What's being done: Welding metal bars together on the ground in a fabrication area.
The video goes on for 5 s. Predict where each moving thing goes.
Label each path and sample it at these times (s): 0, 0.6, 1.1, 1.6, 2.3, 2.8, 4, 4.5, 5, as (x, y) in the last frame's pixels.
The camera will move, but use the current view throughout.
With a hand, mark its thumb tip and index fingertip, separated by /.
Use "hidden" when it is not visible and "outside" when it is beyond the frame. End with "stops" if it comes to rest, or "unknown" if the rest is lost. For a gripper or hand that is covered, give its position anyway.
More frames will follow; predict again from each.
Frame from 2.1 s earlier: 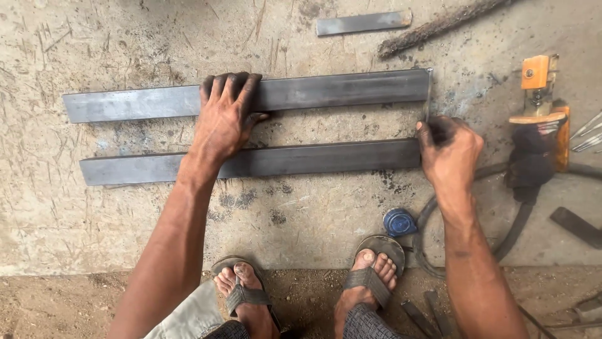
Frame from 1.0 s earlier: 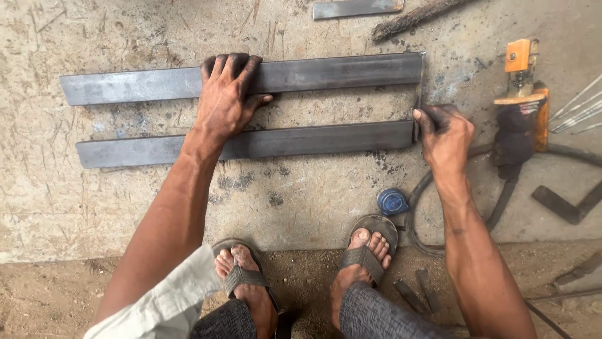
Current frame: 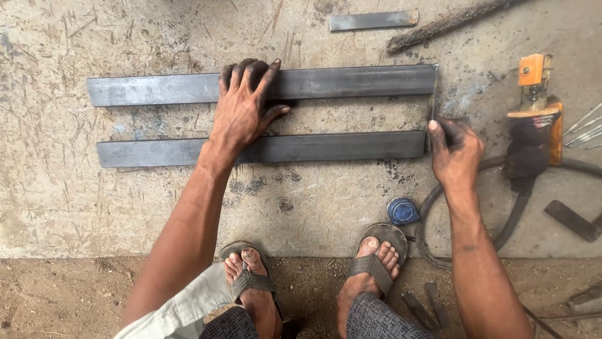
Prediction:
steel tube with welded end strip: (262, 85) (274, 88) (274, 88) (274, 88) (274, 88) (274, 88) (251, 92) (239, 119) (251, 109)
plain rectangular steel tube: (263, 149) (272, 143) (289, 143) (287, 140) (265, 139) (280, 141) (240, 160) stops
left hand: (292, 114)/(277, 62) (292, 155)/(262, 108) (278, 165)/(260, 124) (279, 161)/(262, 123) (270, 158)/(250, 119) (269, 136)/(245, 93) (240, 114)/(224, 72) (226, 143)/(214, 98) (230, 137)/(212, 91)

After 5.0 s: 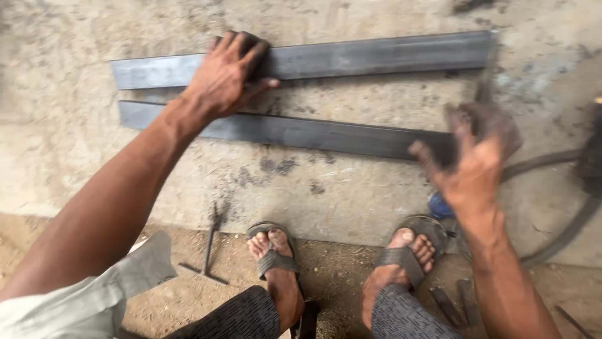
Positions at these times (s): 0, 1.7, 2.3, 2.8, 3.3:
steel tube with welded end strip: (301, 61) (328, 106) (328, 106) hidden hidden
left hand: (275, 94)/(259, 43) (310, 159)/(303, 109) (228, 124)/(203, 63) outside outside
right hand: (417, 146)/(449, 105) (506, 200)/(511, 191) outside unknown

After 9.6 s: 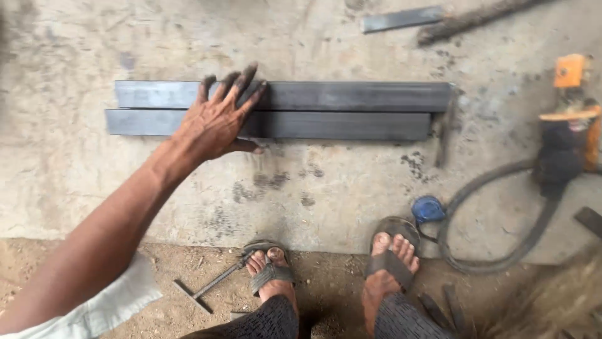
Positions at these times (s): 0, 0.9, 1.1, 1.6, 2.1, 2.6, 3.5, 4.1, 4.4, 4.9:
steel tube with welded end strip: (282, 95) (298, 98) (290, 99) (276, 79) (276, 79) (276, 79) (278, 89) (279, 92) (271, 87) (276, 96)
plain rectangular steel tube: (269, 124) (298, 127) (288, 127) (263, 121) (276, 131) (269, 134) (274, 144) stops
straw hand broom: (536, 306) hidden hidden (563, 293) stops
left hand: (260, 147)/(259, 82) (245, 106)/(227, 82) (237, 115)/(218, 87) (248, 146)/(222, 99) (258, 156)/(237, 112) (263, 164)/(246, 114) (292, 108)/(289, 71) (294, 109)/(290, 74) (293, 116)/(285, 72) (292, 113)/(290, 77)
right hand: (511, 310)/(532, 278) (354, 114)/(359, 92) (339, 128)/(347, 103) (329, 142)/(345, 105) (358, 148)/(353, 118) (384, 151)/(390, 135) (430, 161)/(433, 152) (431, 162)/(433, 155) (432, 162)/(435, 160) (431, 168)/(432, 163)

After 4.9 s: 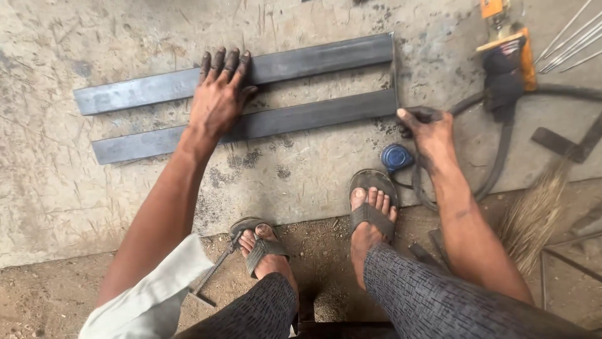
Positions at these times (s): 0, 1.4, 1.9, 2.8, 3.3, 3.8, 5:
plain rectangular steel tube: (246, 126) (251, 121) (252, 120) (245, 126) (245, 126) (245, 126) (250, 112)
left hand: (256, 87)/(246, 51) (286, 138)/(264, 101) (286, 134)/(262, 95) (258, 89)/(233, 51) (255, 91)/(231, 53) (253, 95)/(232, 61) (289, 129)/(266, 94)
right hand: (400, 113)/(400, 108) (403, 108)/(406, 102) (400, 108)/(402, 101) (404, 102)/(404, 100) (400, 104)/(405, 101) (398, 109)/(404, 111) (406, 99)/(405, 94)

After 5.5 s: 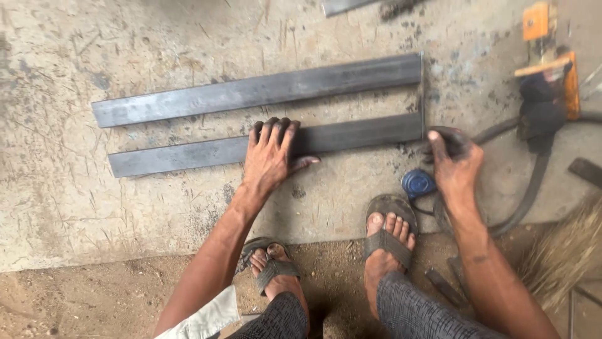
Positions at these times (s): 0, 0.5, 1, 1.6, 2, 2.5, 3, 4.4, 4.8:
steel tube with welded end strip: (262, 90) (253, 89) (250, 82) (260, 77) (255, 79) (275, 75) (275, 80) (230, 76) (229, 73)
plain rectangular steel tube: (267, 147) (240, 138) stops
left hand: (315, 160)/(293, 120) (236, 114)/(209, 73) (238, 110)/(213, 68) (230, 108)/(207, 63) (202, 113)/(177, 71) (205, 110)/(181, 72) (229, 104)/(197, 66) (199, 104)/(168, 68) (198, 99)/(165, 65)
right hand: (433, 131)/(435, 128) (351, 61)/(346, 27) (332, 91)/(325, 54) (333, 87)/(330, 52) (331, 85)/(327, 54) (343, 86)/(345, 56) (346, 90)/(339, 57) (316, 78)/(308, 44) (314, 75)/(303, 44)

